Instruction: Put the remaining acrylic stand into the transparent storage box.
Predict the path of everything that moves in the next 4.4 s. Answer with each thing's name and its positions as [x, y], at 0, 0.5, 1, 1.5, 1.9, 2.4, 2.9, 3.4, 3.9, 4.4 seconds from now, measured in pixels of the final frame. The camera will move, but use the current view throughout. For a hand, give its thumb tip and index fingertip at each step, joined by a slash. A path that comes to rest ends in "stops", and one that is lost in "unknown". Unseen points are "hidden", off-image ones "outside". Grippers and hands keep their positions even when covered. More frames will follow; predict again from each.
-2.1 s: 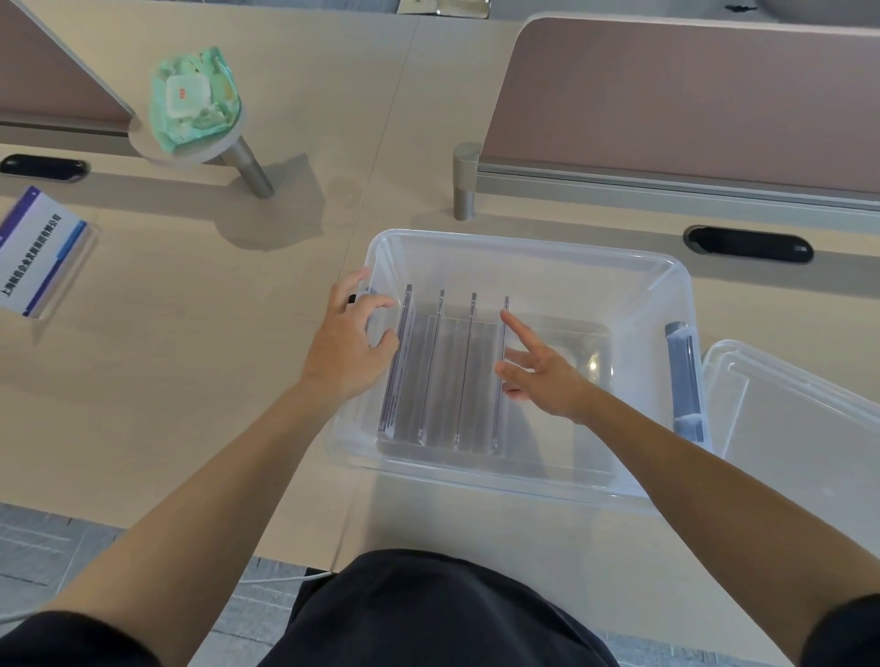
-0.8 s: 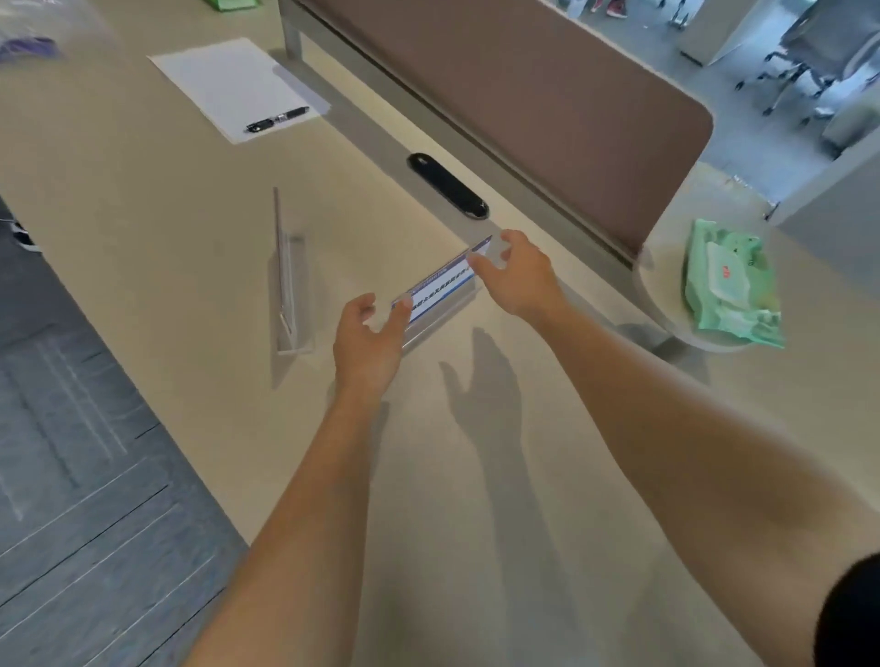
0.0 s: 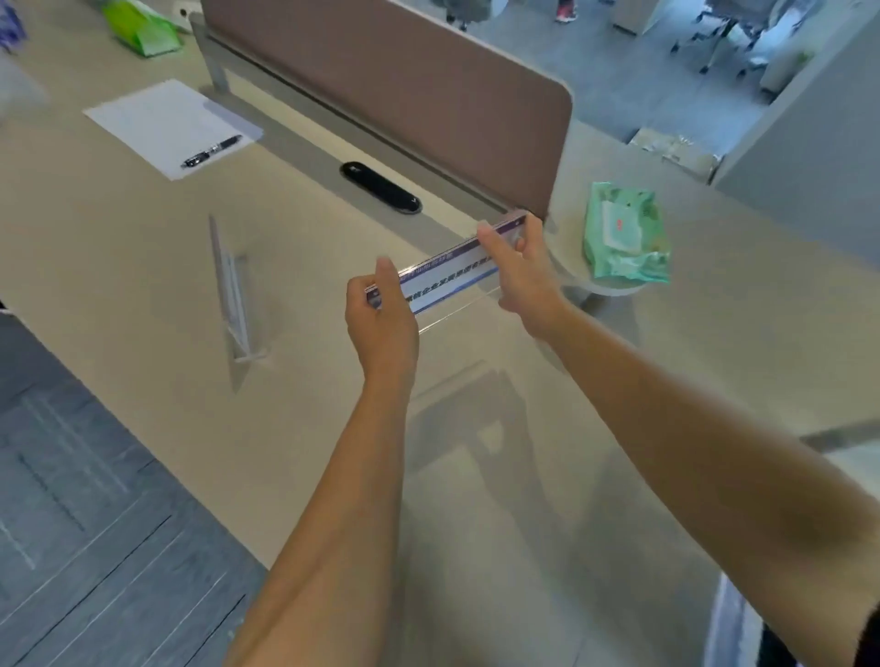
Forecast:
acrylic sign stand with purple and white card: [447, 272] outside outside outside outside outside outside outside outside outside
left hand: [380, 259]/[393, 287] outside unknown
right hand: [477, 228]/[491, 236] outside outside outside outside outside outside outside outside outside

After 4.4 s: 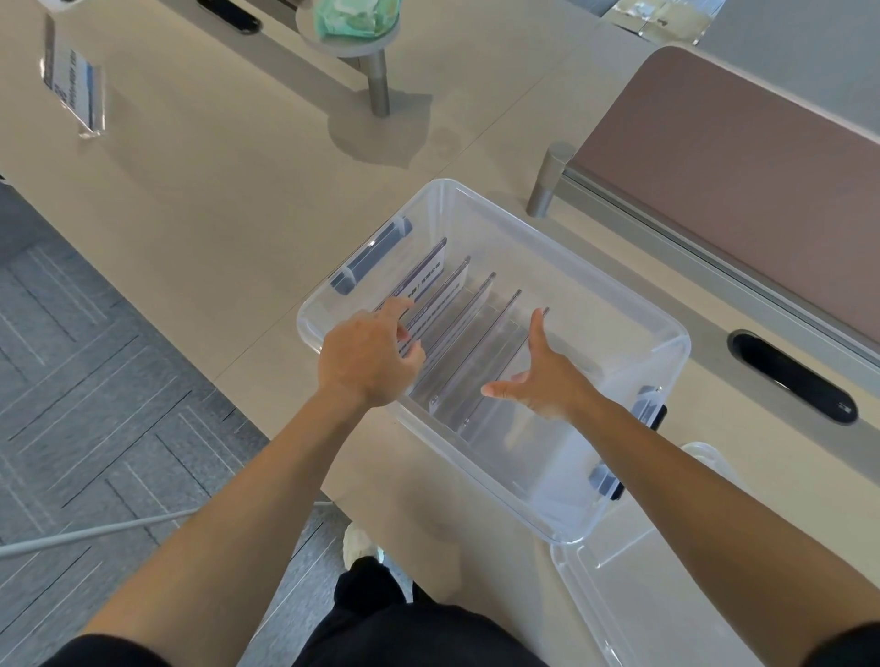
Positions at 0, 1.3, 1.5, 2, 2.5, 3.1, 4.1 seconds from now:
acrylic sign stand with purple and white card: [506, 374] hidden hidden hidden hidden hidden [519, 358]
acrylic sign stand with purple and white card: [73, 80] [73, 80] [73, 80] [73, 80] [73, 80] [97, 77] outside
left hand: [419, 337]/[413, 298] outside outside outside [74, 72]/[56, 76] [86, 101]/[83, 83] outside/[176, 34]
right hand: [482, 390]/[534, 304] outside outside [7, 28]/[33, 40] [50, 32]/[76, 29] [81, 34]/[107, 45] outside

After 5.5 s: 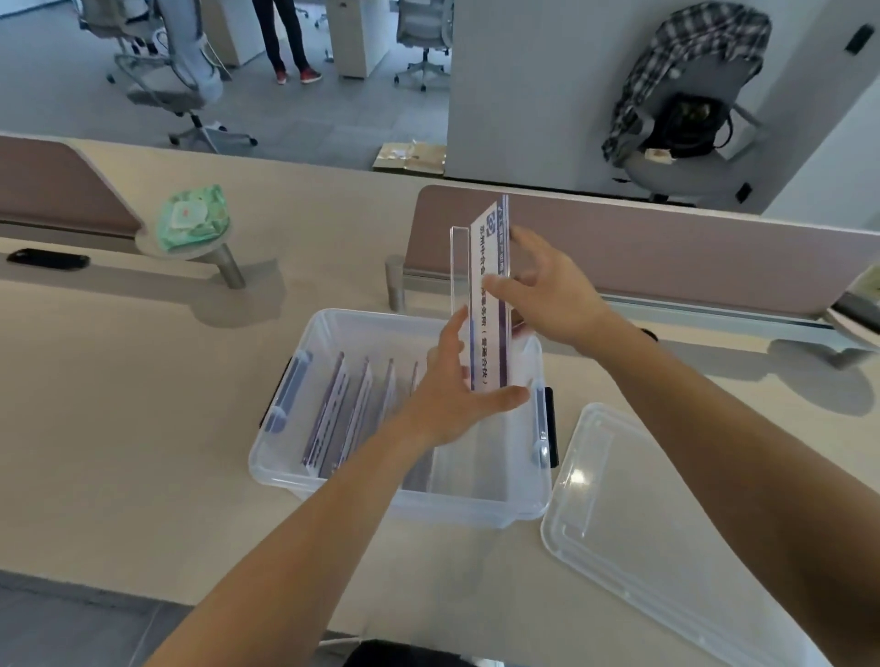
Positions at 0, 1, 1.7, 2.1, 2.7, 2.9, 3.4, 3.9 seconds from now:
acrylic sign stand with purple and white card: [485, 296] [498, 422] [483, 434] [484, 434] [483, 430] [479, 429] [473, 432] [464, 428]
left hand: [533, 392]/[471, 304] [446, 470]/[453, 419] [475, 483]/[470, 421] [489, 473]/[487, 423] [304, 396]/[291, 367] [307, 395]/[299, 357] [305, 392]/[300, 351] [305, 394]/[304, 351]
right hand: [488, 278]/[500, 225] [508, 387]/[506, 371] [478, 362]/[484, 339] [481, 405]/[486, 377] [477, 444]/[477, 367] [475, 461]/[475, 389] [457, 460]/[471, 394] [450, 453]/[462, 390]

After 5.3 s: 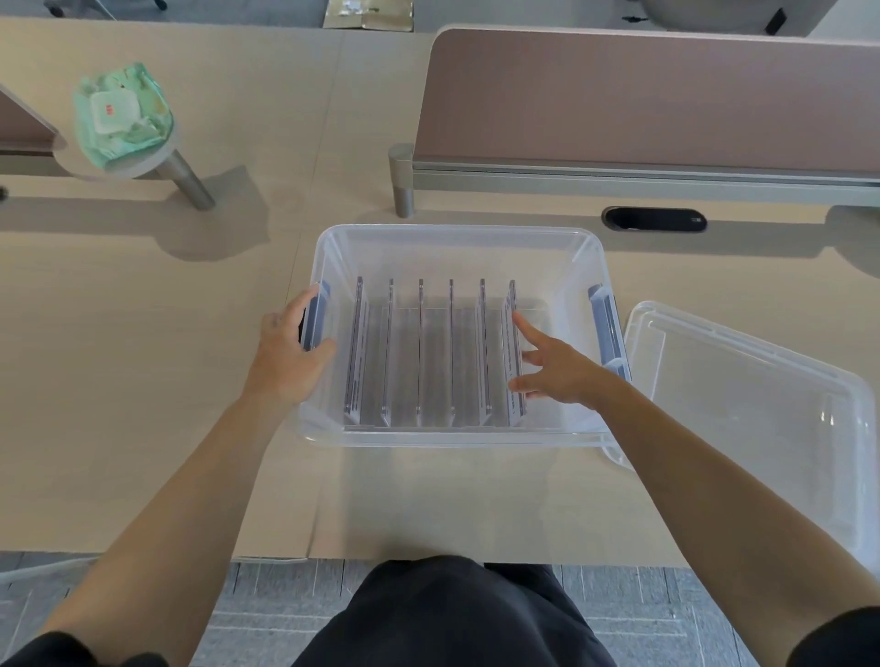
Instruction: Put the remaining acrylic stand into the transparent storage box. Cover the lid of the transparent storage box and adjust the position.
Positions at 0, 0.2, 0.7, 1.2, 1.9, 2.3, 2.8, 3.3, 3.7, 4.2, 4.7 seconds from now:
transparent storage box lid: [749, 429] [749, 429] [749, 429] [749, 429] [737, 434] [760, 404] outside [838, 471] [784, 439] [780, 436] outside
left hand: [330, 339]/[318, 286] [332, 338]/[316, 285] [513, 321]/[503, 293] [717, 343]/[693, 302] [700, 384]/[706, 322] [713, 363]/[710, 293] outside/[832, 297] [772, 528]/[773, 480] [729, 519]/[723, 498] [709, 406]/[646, 401] [745, 363]/[696, 351]
right hand: [506, 385]/[511, 312] [507, 385]/[512, 312] [609, 313]/[616, 298] [785, 349]/[784, 328] [743, 372]/[750, 332] [763, 341]/[769, 323] outside [855, 538]/[849, 510] [814, 516]/[801, 493] [866, 420]/[873, 432] outside

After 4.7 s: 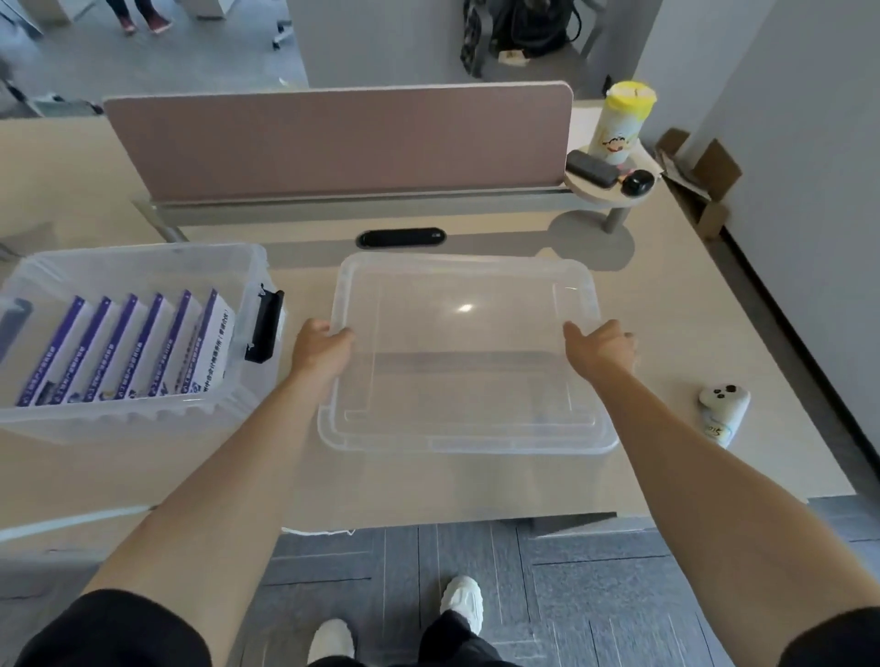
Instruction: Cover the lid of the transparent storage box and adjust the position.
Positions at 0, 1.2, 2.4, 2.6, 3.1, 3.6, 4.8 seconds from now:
transparent storage box lid: [467, 353] [56, 315] [94, 321] [98, 327] [84, 322] [107, 325] [107, 329]
left hand: [350, 330]/[332, 328] outside [6, 316]/outside [4, 327]/outside [71, 309]/[82, 274] [99, 315]/[109, 278] [24, 291]/[14, 313]
right hand: [569, 323]/[603, 336] [201, 280]/[237, 256] [229, 298]/[249, 277] [242, 324]/[254, 289] [112, 308]/[139, 269] [121, 314]/[145, 275] [178, 269]/[262, 286]

